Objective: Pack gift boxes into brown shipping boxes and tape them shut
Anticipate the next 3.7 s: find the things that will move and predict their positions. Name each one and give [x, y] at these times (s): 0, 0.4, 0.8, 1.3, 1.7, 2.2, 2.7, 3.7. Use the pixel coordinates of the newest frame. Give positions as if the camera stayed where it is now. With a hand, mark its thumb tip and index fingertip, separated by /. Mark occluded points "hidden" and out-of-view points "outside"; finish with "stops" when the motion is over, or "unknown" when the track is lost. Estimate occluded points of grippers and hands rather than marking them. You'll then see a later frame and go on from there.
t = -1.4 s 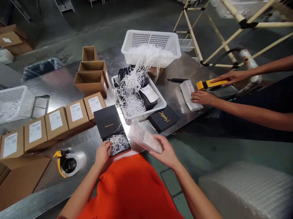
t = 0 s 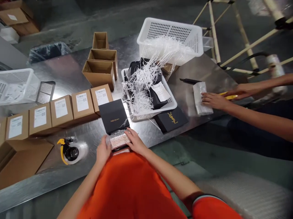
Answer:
black gift box with gold logo: [116, 129] [117, 129] [118, 129] [116, 132] [109, 133] [108, 132] [113, 130] [115, 149]
left hand: [108, 145]/[106, 136] [112, 146]/[111, 137] [113, 140]/[114, 140] [110, 146]/[109, 139] [105, 148]/[103, 140] [105, 148]/[103, 140] [105, 143]/[106, 136] [100, 140]/[101, 140]
right hand: [128, 143]/[123, 132] [130, 140]/[125, 132] [129, 141]/[124, 132] [130, 142]/[126, 135] [131, 143]/[125, 134] [121, 152]/[121, 152] [123, 150]/[120, 150] [124, 131]/[121, 133]

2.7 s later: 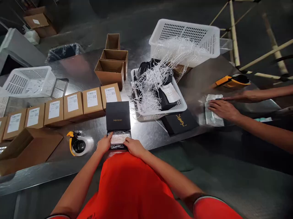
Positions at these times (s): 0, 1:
black gift box with gold logo: [119, 128] [120, 145]
left hand: [111, 139]/[112, 132] [106, 135]/[107, 136]
right hand: [128, 147]/[125, 147] [131, 129]/[127, 131]

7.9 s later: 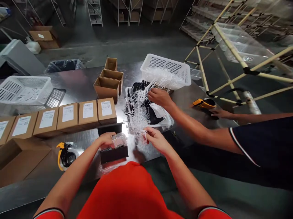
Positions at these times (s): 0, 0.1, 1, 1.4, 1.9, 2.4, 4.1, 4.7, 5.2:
black gift box with gold logo: [114, 149] [114, 149] [114, 149] [114, 149] [114, 148] [115, 147] [112, 137] stops
bubble-wrapped pink product: hidden [116, 140] [112, 167] [110, 179] [110, 182] [108, 176] [113, 166] [112, 165] [110, 168]
tuft of white shredded paper: [143, 135] [140, 138] [104, 126] [105, 146] [111, 150] [115, 147] stops
bunch of long white paper strands: hidden hidden hidden hidden hidden hidden [148, 98] [125, 114] [104, 128]
right hand: [140, 134]/[142, 136] [138, 137]/[140, 139] [102, 120]/[105, 120] [102, 143]/[106, 146] [116, 159]/[114, 159] [124, 144]/[120, 139] [147, 85]/[148, 85] unknown

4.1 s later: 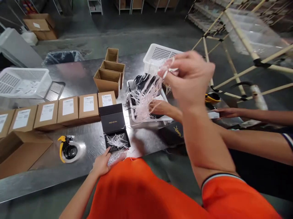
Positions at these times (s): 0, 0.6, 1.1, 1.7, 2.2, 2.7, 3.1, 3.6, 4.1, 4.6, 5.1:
black gift box with gold logo: [115, 129] [115, 129] [115, 129] [114, 130] [116, 128] [115, 129] [114, 129] [116, 128] [115, 128] [103, 136] [103, 136]
bubble-wrapped pink product: [114, 159] [114, 158] [111, 161] [92, 166] [91, 160] [94, 159] [91, 164] [92, 167] [115, 156] [104, 165] [105, 165]
bunch of long white paper strands: [153, 88] [127, 106] [106, 121] [113, 132] stops
left hand: [112, 164]/[111, 158] [110, 165]/[111, 158] [104, 169]/[107, 159] [87, 176]/[86, 166] [91, 166]/[86, 156] [95, 164]/[89, 154] [92, 168]/[88, 160] [93, 170]/[87, 163] [110, 164]/[114, 153] [98, 172]/[100, 163] [101, 170]/[101, 163]

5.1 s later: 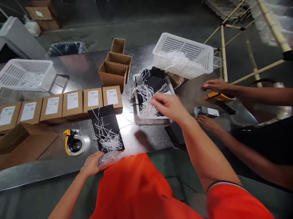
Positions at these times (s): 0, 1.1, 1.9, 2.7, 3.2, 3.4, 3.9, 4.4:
bubble-wrapped pink product: [109, 159] [108, 157] [112, 155] [88, 154] [109, 158] stops
left hand: [105, 164]/[105, 158] [107, 160]/[108, 154] [108, 161]/[108, 154] [92, 161]/[91, 149] [104, 166]/[105, 154] [106, 164]/[106, 154] stops
right hand: [150, 100]/[151, 104] [117, 147]/[113, 148] [113, 132]/[112, 134] [110, 137]/[107, 132] unknown

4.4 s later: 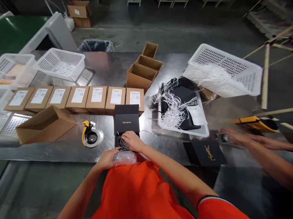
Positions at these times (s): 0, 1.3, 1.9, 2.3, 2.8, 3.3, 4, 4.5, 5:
black gift box with gold logo: [127, 128] [127, 128] [127, 128] [127, 128] [127, 128] [127, 128] [127, 131] [128, 130] [131, 140]
bubble-wrapped pink product: [123, 159] [125, 152] [128, 150] [127, 144] [129, 143] [128, 142] [128, 144] stops
tuft of white shredded paper: [124, 144] [131, 136] [131, 136] [131, 136] [131, 136] hidden hidden hidden hidden
left hand: [118, 165]/[120, 153] [121, 158]/[127, 143] [125, 152]/[127, 142] [119, 141]/[114, 137] [122, 140]/[118, 137] [123, 141]/[119, 139] [120, 151]/[120, 140] [119, 150]/[120, 139] [114, 122]/[120, 129]
right hand: [125, 143]/[121, 140] [138, 144]/[134, 134] [137, 147]/[137, 142] [139, 143]/[137, 137] [140, 141]/[140, 139] [137, 141]/[134, 140] [135, 148]/[135, 139] [136, 149]/[135, 141] [146, 127]/[136, 131]

